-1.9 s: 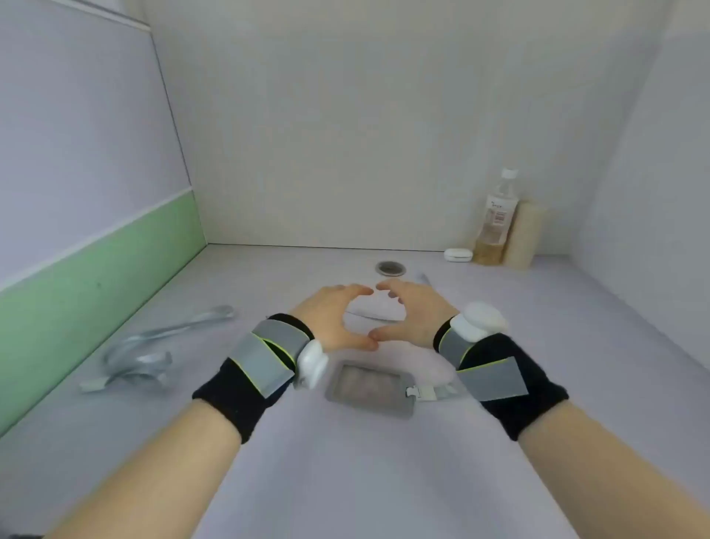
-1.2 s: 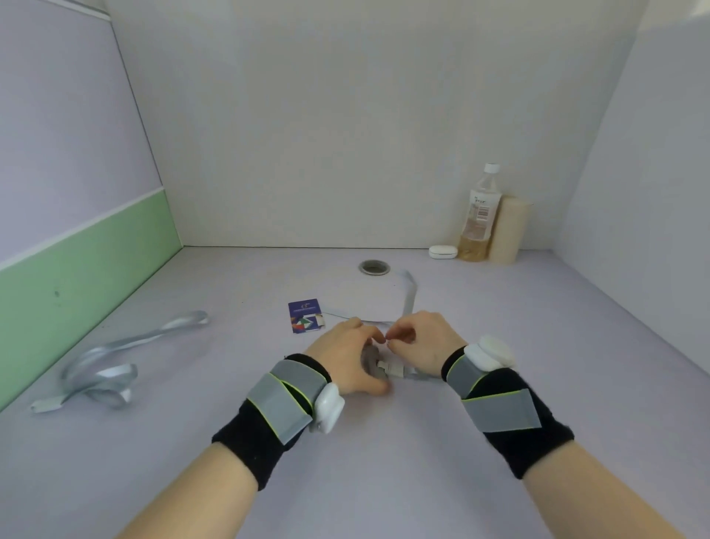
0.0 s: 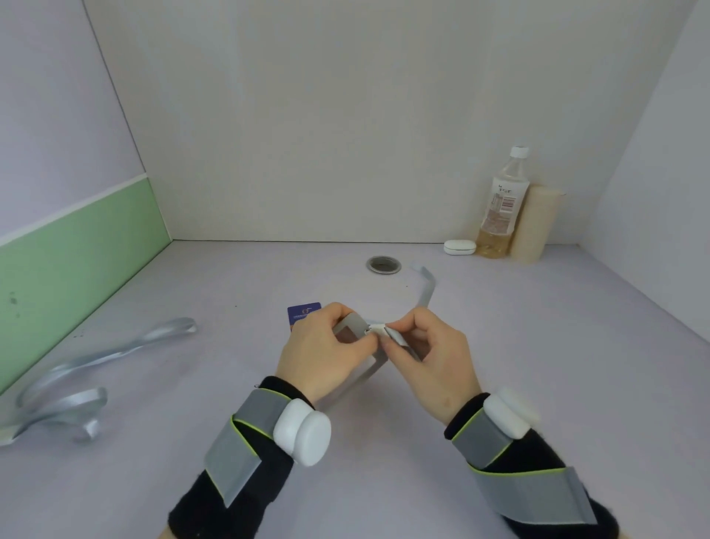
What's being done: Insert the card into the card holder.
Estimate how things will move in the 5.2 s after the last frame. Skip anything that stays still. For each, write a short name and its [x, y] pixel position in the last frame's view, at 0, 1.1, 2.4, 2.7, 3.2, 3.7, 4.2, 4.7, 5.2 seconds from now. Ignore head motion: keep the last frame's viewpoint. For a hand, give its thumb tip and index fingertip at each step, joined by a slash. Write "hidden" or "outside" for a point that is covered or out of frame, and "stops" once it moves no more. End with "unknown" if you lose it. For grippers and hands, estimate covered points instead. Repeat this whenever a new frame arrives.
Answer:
grey card holder: [353, 353] [343, 379] [358, 387] [360, 388] [362, 394] [367, 412] stops
grey lanyard with white clip: [419, 308] [415, 317] [415, 320] [414, 320] [415, 323] [413, 324] [415, 328] [417, 329] [423, 333]
left hand: [375, 337]/[363, 332] [361, 344]/[366, 337] [377, 350]/[375, 344] [380, 341]/[373, 345] [383, 352]/[380, 352] [392, 388]/[387, 365] [391, 345]/[385, 349] [384, 352]/[390, 345] [395, 386]/[381, 363]
right hand: [383, 338]/[389, 337] [374, 349]/[371, 349] [386, 333]/[386, 334] [387, 338]/[395, 348] [389, 348]/[404, 358] [410, 333]/[410, 333] [394, 342]/[388, 342] [393, 351]/[390, 340] [428, 335]/[435, 323]

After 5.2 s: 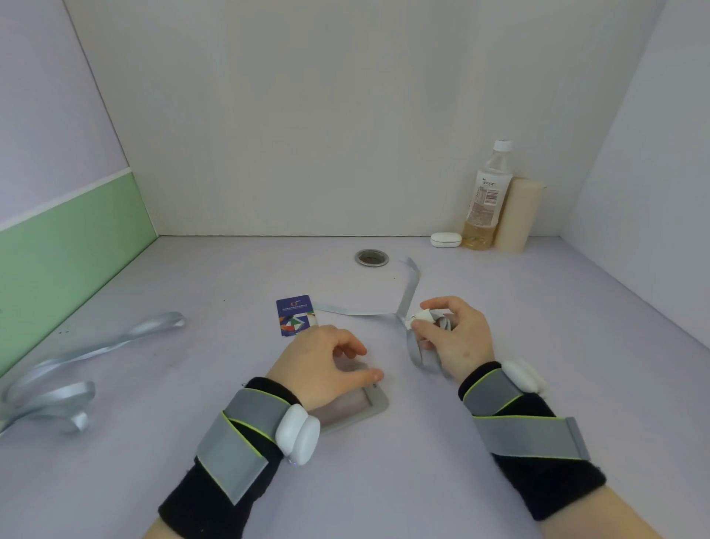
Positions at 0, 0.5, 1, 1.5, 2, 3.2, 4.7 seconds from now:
grey card holder: [353, 402] [358, 387] [368, 349] [365, 334] [367, 344] [365, 351] [385, 325]
left hand: [382, 373]/[368, 352] [377, 406]/[376, 352] [387, 373]/[389, 326] [389, 351]/[381, 287] [391, 353]/[388, 308] [398, 363]/[377, 317] [396, 341]/[391, 304]
right hand: [414, 324]/[420, 312] [436, 316]/[438, 314] [434, 305]/[432, 301] [375, 308]/[357, 320] [378, 306]/[346, 311] [365, 315]/[330, 328] [398, 302]/[355, 308]

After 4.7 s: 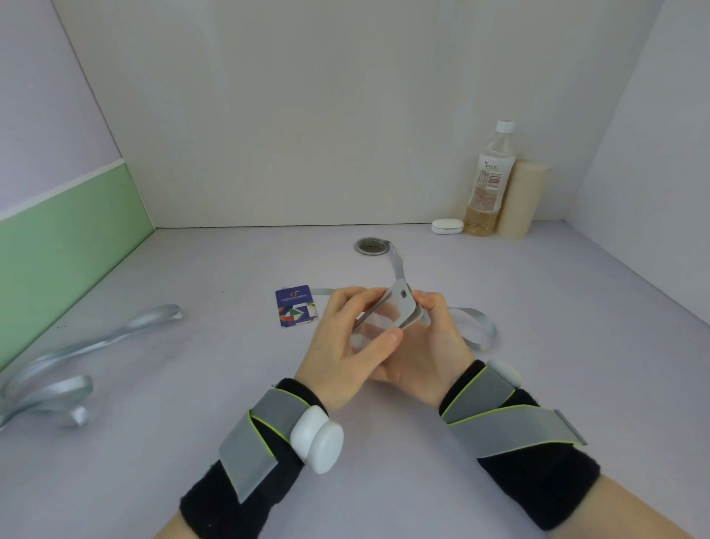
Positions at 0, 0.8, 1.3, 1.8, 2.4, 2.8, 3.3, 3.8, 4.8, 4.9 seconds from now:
grey card holder: [385, 313] [368, 331] [371, 340] [373, 343] [372, 342] [373, 344] [353, 331] [263, 317] [318, 306] [323, 304]
purple printed card: [296, 306] [296, 306] [296, 306] [296, 306] [296, 306] [296, 306] [296, 306] [287, 298] [346, 308] [372, 290]
left hand: [397, 330]/[391, 292] [386, 357]/[371, 304] [386, 366]/[374, 318] [384, 370]/[371, 325] [385, 369]/[372, 323] [389, 371]/[376, 321] [366, 363]/[353, 313] [282, 344]/[264, 307] [330, 339]/[315, 294] [338, 337]/[320, 292]
right hand: [398, 290]/[354, 297] [379, 307]/[357, 297] [377, 326]/[371, 311] [374, 334]/[370, 320] [383, 340]/[370, 325] [390, 340]/[374, 322] [387, 317]/[369, 306] [300, 301]/[313, 295] [350, 317]/[350, 286] [371, 306]/[364, 267]

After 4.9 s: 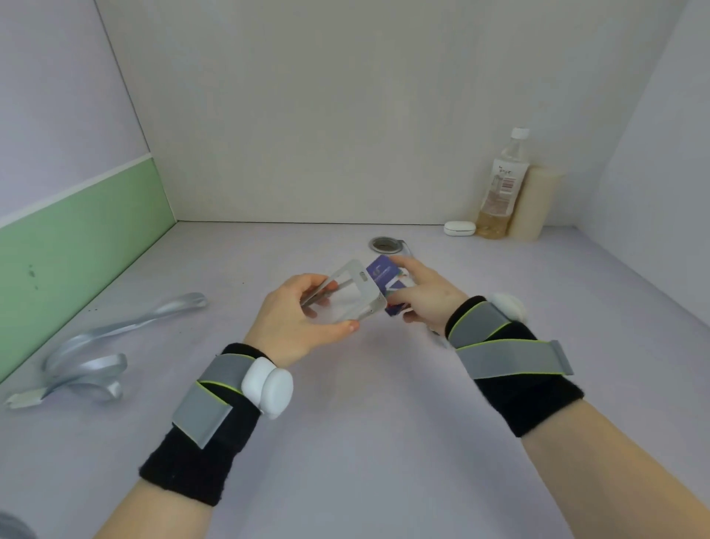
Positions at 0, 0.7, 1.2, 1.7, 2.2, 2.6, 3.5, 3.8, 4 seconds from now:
grey card holder: [344, 296] [381, 327] [383, 328] [381, 328] [377, 322] [376, 323] [375, 333] stops
purple printed card: [390, 283] [428, 283] [415, 287] [409, 293] [403, 316] [389, 321] [369, 337] stops
left hand: [359, 326]/[340, 284] [392, 359]/[376, 304] [392, 360]/[377, 304] [391, 361]/[377, 305] [386, 353]/[367, 305] [382, 357]/[366, 309] [384, 365]/[372, 319] stops
right hand: [387, 300]/[381, 263] [430, 283]/[446, 263] [421, 291]/[437, 265] [420, 292]/[428, 268] [417, 308]/[413, 287] [408, 309]/[402, 295] [396, 360]/[388, 318] [391, 363]/[382, 321] [388, 361]/[381, 311]

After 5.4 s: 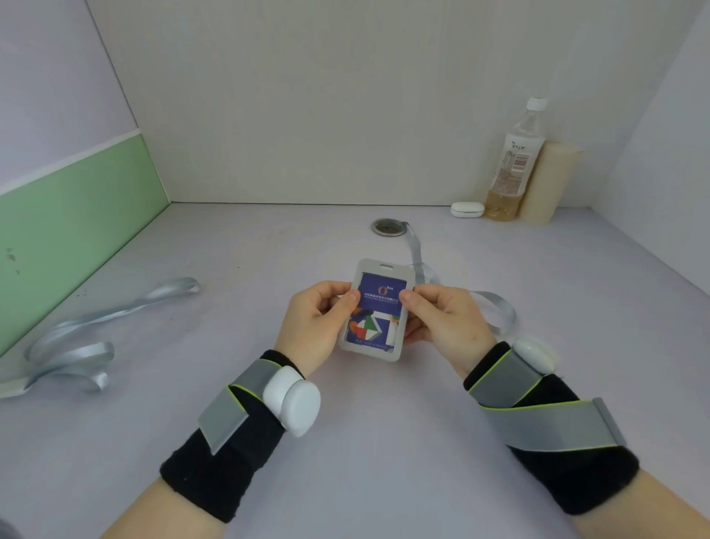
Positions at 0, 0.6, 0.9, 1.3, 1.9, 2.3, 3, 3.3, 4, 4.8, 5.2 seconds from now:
grey card holder: [376, 310] [374, 310] [378, 304] [380, 302] [378, 314] [378, 314] [384, 334] [381, 334] [389, 315] [342, 295] [205, 308]
purple printed card: [375, 312] [373, 312] [377, 307] [379, 305] [377, 318] [378, 318] [384, 336] [381, 336] [389, 317] [341, 299] [204, 313]
left hand: [352, 289]/[360, 289] [363, 289]/[373, 300] [355, 279]/[365, 297] [353, 276]/[377, 293] [350, 271]/[356, 296] [351, 273]/[364, 292] [364, 284]/[368, 305] [363, 285]/[371, 302] [386, 325]/[395, 313] [309, 268]/[323, 311] [154, 277]/[172, 331]
right hand: [402, 292]/[389, 304] [399, 286]/[390, 296] [403, 280]/[393, 297] [404, 269]/[401, 290] [406, 271]/[389, 293] [403, 270]/[385, 291] [392, 283]/[382, 297] [388, 281]/[377, 295] [410, 267]/[397, 286] [368, 248]/[361, 278] [232, 255]/[230, 294]

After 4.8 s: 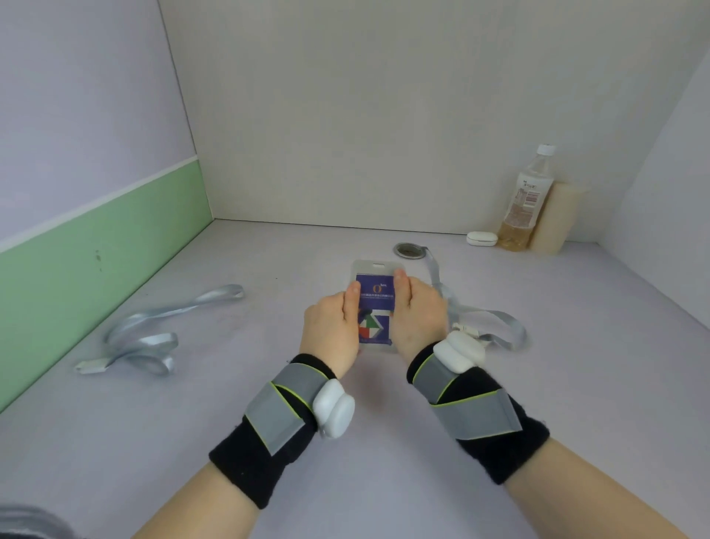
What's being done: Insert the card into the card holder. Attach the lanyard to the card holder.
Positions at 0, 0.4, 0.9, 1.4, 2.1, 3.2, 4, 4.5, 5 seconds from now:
grey card holder: [376, 304] [266, 306] [96, 346] [36, 367] [230, 314] [412, 332] [414, 340] [407, 318] [421, 328]
purple printed card: [375, 308] [265, 310] [94, 350] [35, 372] [230, 316] [412, 340] [415, 344] [406, 320] [419, 331]
grey lanyard with white clip: [144, 329] [144, 329] [144, 329] [157, 315] [292, 331] [313, 348] [314, 349] [310, 344] [306, 343]
left hand: [351, 279]/[358, 318] [232, 277]/[240, 323] [58, 320]/[78, 346] outside [198, 287]/[223, 267] [414, 306]/[418, 310] [406, 313]/[425, 312] [390, 308]/[396, 263] [413, 307]/[427, 298]
right hand: [401, 265]/[392, 291] [292, 264]/[285, 296] [116, 290]/[119, 337] [90, 377]/[108, 376] [284, 293]/[281, 302] [425, 309]/[426, 295] [414, 318]/[408, 308] [446, 295]/[454, 297] [452, 297]/[456, 300]

